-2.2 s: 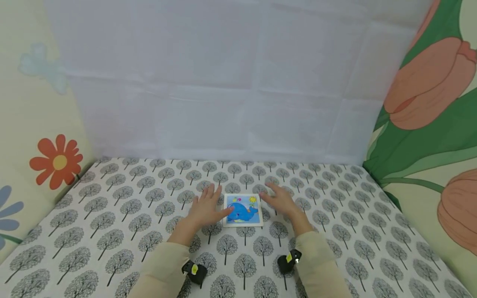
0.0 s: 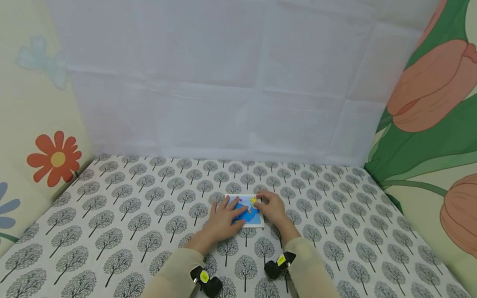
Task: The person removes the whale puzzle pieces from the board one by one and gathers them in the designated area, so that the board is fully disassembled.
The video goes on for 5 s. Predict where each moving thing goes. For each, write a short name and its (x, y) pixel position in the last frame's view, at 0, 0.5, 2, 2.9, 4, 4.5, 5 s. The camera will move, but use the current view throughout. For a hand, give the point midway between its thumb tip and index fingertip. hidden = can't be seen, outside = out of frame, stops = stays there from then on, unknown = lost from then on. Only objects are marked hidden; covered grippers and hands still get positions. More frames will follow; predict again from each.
puzzle piece with yellow sun: (254, 200) (254, 200) (254, 199) (254, 198) (261, 191) (273, 191) (286, 189)
right hand: (239, 199) (240, 199) (241, 194) (240, 195) (248, 190) (259, 188) (274, 185)

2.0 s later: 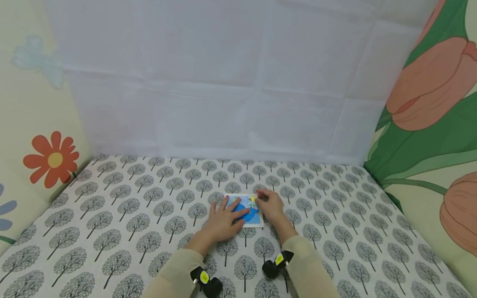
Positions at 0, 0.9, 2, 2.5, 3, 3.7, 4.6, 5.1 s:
puzzle piece with yellow sun: (253, 199) (254, 198) (260, 191) (273, 191) (286, 189) (304, 189) (317, 193) (318, 194)
right hand: (240, 194) (239, 194) (247, 189) (259, 187) (274, 184) (291, 185) (303, 187) (305, 189)

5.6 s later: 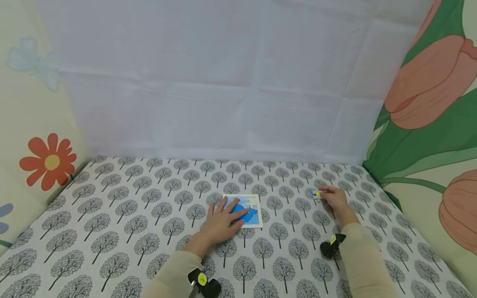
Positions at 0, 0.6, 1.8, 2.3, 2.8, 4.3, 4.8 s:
right hand: (303, 189) (305, 189) (302, 187) (286, 183) (263, 181) (235, 195) (233, 198)

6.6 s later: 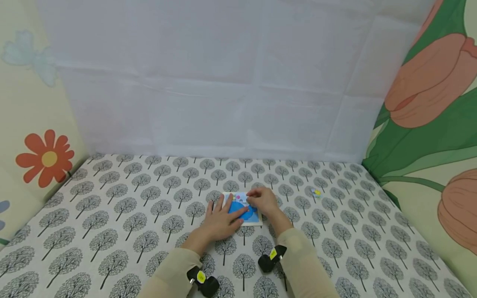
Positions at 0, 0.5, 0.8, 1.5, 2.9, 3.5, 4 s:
puzzle piece with pink spot: (241, 198) (242, 196) (244, 195) (257, 191) (291, 183) (299, 185) (302, 188)
right hand: (232, 195) (233, 195) (235, 193) (248, 187) (280, 181) (289, 182) (292, 185)

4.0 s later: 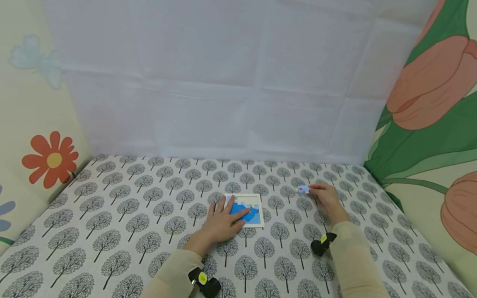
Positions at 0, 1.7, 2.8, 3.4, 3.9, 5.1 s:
right hand: (293, 187) (295, 188) (291, 182) (269, 180) (247, 184) (224, 193)

